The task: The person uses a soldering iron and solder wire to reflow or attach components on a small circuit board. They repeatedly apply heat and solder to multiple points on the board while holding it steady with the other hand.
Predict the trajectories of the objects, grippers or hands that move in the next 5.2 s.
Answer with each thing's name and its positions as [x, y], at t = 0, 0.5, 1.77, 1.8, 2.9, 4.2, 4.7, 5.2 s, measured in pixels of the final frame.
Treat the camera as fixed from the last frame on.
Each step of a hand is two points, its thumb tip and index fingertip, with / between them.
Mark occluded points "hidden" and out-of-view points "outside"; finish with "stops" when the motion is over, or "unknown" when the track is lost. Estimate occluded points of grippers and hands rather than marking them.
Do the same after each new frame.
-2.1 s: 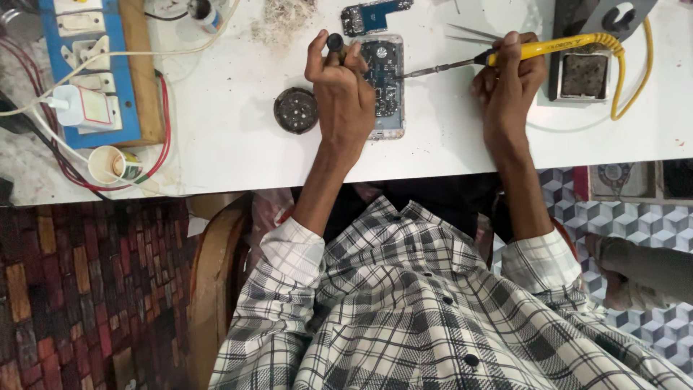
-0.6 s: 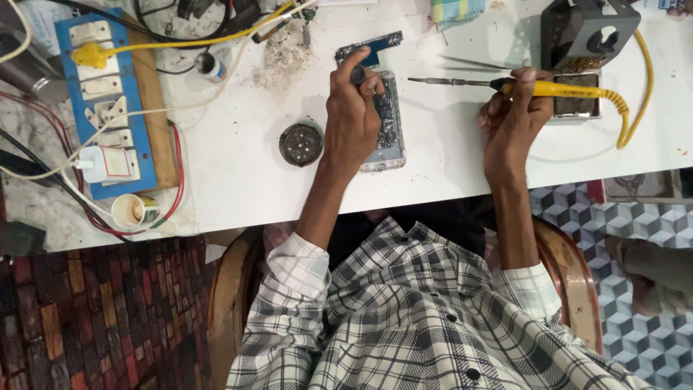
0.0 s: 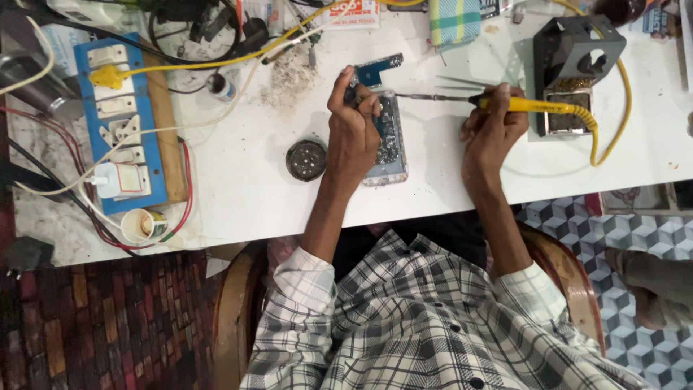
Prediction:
yellow soldering iron: [509, 104] [502, 101] [495, 101] [495, 102] [508, 102] [507, 124] stops
left hand: [368, 100]/[352, 70] [368, 94]/[352, 64] [375, 99]/[368, 73] [376, 99]/[367, 72] [368, 96]/[358, 72] [363, 89]/[344, 66] [362, 87]/[340, 67] [363, 88]/[347, 77]
right hand: [505, 85]/[486, 98] [499, 83]/[482, 96] [492, 86]/[475, 101] [491, 86]/[476, 102] [504, 83]/[487, 106] [501, 111]/[492, 124] stops

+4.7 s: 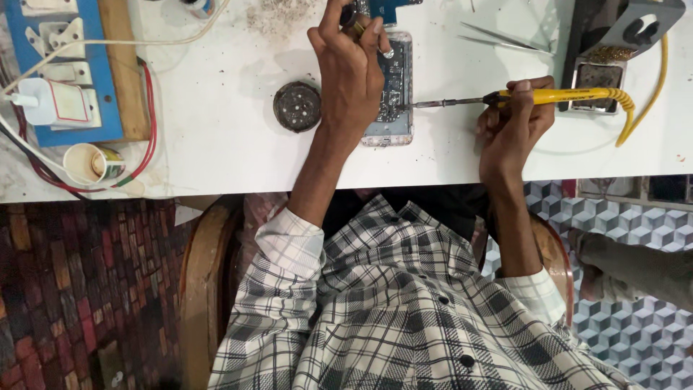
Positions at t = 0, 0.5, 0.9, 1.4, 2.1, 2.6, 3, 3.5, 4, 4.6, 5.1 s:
yellow soldering iron: [526, 96] [527, 100] [525, 98] [524, 103] [538, 124] [546, 126] [560, 132] [557, 119] [533, 111] [531, 99] [525, 88]
black and green screwdriver: [356, 25] [356, 28] [355, 30] [355, 37] [355, 34] [342, 113] [365, 110] [374, 44] [365, 50] [370, 17] [361, 26]
left hand: [377, 26]/outside [378, 27]/[361, 9] [377, 30]/[361, 13] [371, 33]/[366, 19] [375, 31]/[352, 10] [350, 106]/[325, 85] [365, 104]/[347, 83] [381, 45]/[373, 5] [378, 58]/[361, 20] [385, 25]/outside [374, 31]/outside
right hand: [527, 81]/[516, 94] [530, 85]/[520, 96] [530, 86]/[517, 96] [527, 89]/[519, 103] [551, 109]/[531, 114] [560, 115]/[535, 115] [579, 124]/[550, 120] [577, 111]/[544, 105] [535, 93]/[516, 100] [536, 79]/[513, 87] [526, 66]/[505, 80]

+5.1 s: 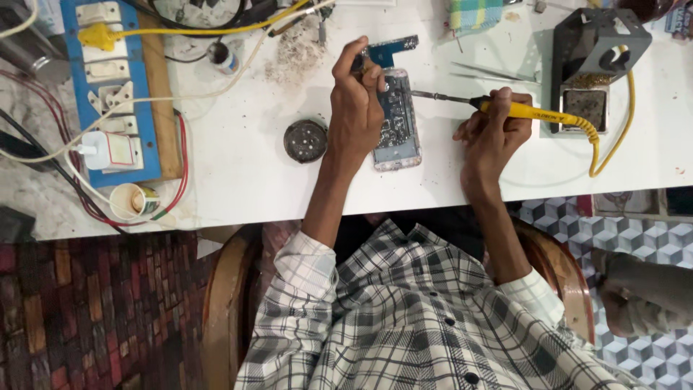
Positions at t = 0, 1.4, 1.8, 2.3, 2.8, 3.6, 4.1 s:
left hand: [373, 71]/[362, 40] [375, 76]/[368, 47] [379, 76]/[371, 47] [379, 77]/[372, 49] [377, 77]/[369, 48] [375, 79]/[367, 55] [377, 83]/[372, 60]

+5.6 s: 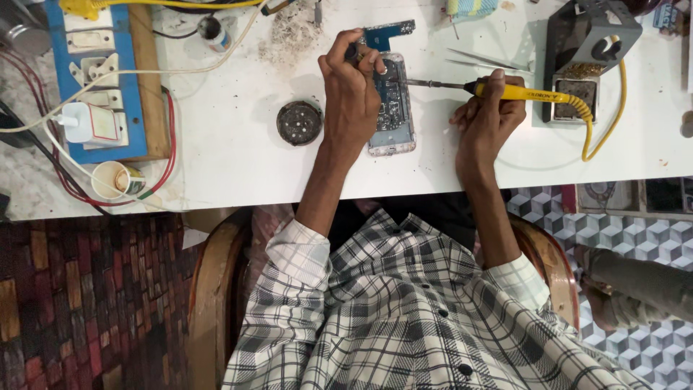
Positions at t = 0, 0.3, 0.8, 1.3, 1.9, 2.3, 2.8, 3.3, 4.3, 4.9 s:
yellow soldering iron: [505, 91] [512, 93] [538, 116] [535, 113] [524, 107] [518, 109] [519, 109] [519, 106] [520, 117] [520, 115]
black and green screwdriver: [355, 55] [356, 54] [354, 54] [369, 63] [359, 53] [356, 56] [358, 52] [358, 51] [353, 55] [352, 56]
left hand: [370, 58]/[363, 34] [370, 60]/[363, 35] [371, 59]/[362, 36] [381, 60]/[379, 40] [372, 53]/[363, 30] [369, 55]/[366, 32] [371, 54]/[363, 29] [375, 50]/[362, 26] [370, 54]/[357, 40] [369, 55]/[356, 33]
right hand: [500, 72]/[485, 91] [513, 76]/[491, 93] [546, 103]/[525, 117] [541, 94]/[521, 109] [529, 91]/[510, 109] [523, 92]/[506, 110] [525, 91]/[507, 111] [524, 91]/[506, 110] [522, 102]/[510, 114] [521, 99]/[507, 113]

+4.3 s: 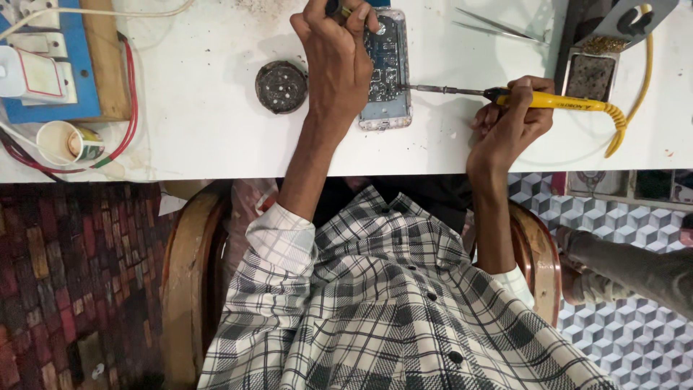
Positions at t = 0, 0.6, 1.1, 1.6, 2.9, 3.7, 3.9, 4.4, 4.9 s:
black and green screwdriver: [343, 11] [342, 12] [342, 12] [342, 12] [343, 18] [344, 21] stops

